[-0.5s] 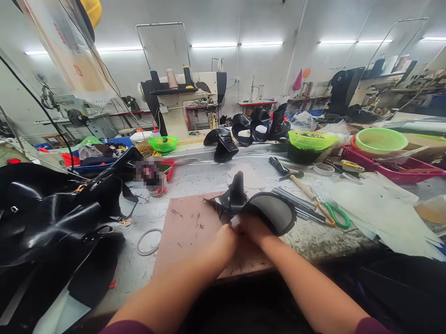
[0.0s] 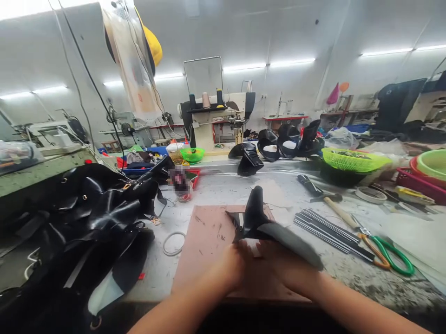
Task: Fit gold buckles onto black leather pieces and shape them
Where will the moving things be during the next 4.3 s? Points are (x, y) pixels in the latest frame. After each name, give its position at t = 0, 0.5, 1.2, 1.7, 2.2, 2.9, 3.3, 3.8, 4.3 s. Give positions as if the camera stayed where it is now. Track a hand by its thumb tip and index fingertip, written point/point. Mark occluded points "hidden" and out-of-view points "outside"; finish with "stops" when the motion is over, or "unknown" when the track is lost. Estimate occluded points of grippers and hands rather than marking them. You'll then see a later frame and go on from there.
black leather boot upper with gold buckle: (263, 227) (251, 226) (227, 224) (241, 215) (236, 215) (233, 220) (233, 222) (245, 220) (251, 222)
right hand: (258, 244)/(254, 242) (238, 312)/(248, 333) (251, 252)/(246, 217) (271, 232)/(273, 210) (264, 232)/(265, 211) (267, 235)/(262, 219) (263, 241)/(258, 224) (268, 247)/(261, 250) (268, 269)/(256, 268)

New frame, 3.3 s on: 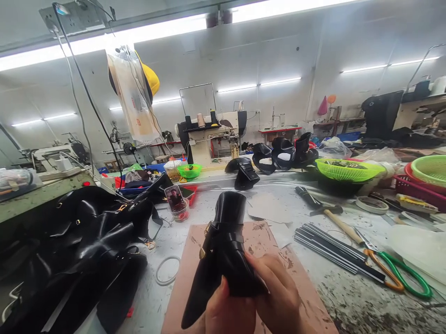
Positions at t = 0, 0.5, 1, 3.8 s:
black leather boot upper with gold buckle: (226, 252) (239, 249) (246, 251) (250, 269)
left hand: (230, 273)/(238, 258) (227, 267)/(245, 260) (230, 270)/(242, 259) (267, 324)/(259, 301)
right hand: (259, 275)/(250, 256) (264, 282)/(255, 287) (263, 312)/(251, 311) (275, 273)/(264, 276)

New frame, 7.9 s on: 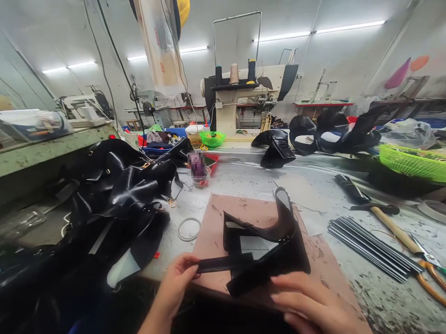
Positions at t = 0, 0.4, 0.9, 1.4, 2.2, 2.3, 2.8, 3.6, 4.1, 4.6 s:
black leather boot upper with gold buckle: (272, 252) (274, 245) (281, 248) (280, 247) (281, 248) (282, 248) (284, 249) stops
left hand: (202, 266)/(198, 261) (227, 268)/(225, 262) (241, 279)/(245, 264) (240, 292)/(247, 267) (250, 304)/(245, 305) (250, 308)/(245, 307) (263, 308)/(259, 311) (284, 301)/(261, 293) (298, 299)/(285, 295) (313, 299)/(306, 292)
right hand: (289, 310)/(275, 302) (248, 271)/(253, 286) (255, 275)/(263, 288) (255, 272)/(261, 284) (269, 285)/(282, 295) (274, 284)/(285, 296) (277, 285)/(285, 299) (319, 259)/(325, 244) (301, 269)/(292, 247) (303, 278)/(292, 257)

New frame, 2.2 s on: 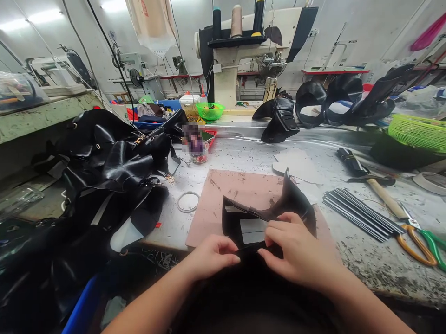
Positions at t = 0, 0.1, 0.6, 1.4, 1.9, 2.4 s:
left hand: (243, 261)/(239, 263) (243, 265)/(239, 264) (255, 264)/(251, 267) (274, 258)/(254, 253) (286, 257)/(275, 254) (301, 255)/(294, 251)
right hand: (262, 246)/(273, 253) (266, 245)/(276, 254) (269, 246)/(275, 257) (311, 223)/(319, 210) (293, 233)/(285, 215) (293, 240)/(285, 223)

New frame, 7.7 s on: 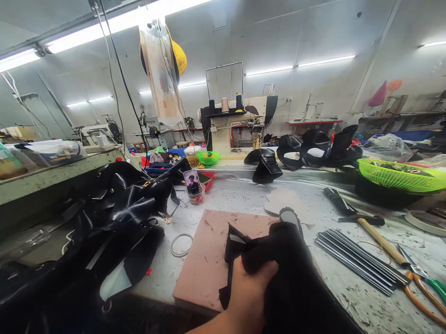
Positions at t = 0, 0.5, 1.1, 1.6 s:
large matte black leather piece: (293, 278) (272, 275) (265, 263) (238, 245)
left hand: (272, 262)/(264, 253) (250, 242)/(246, 236) (247, 237)/(215, 207) (304, 287)/(305, 297)

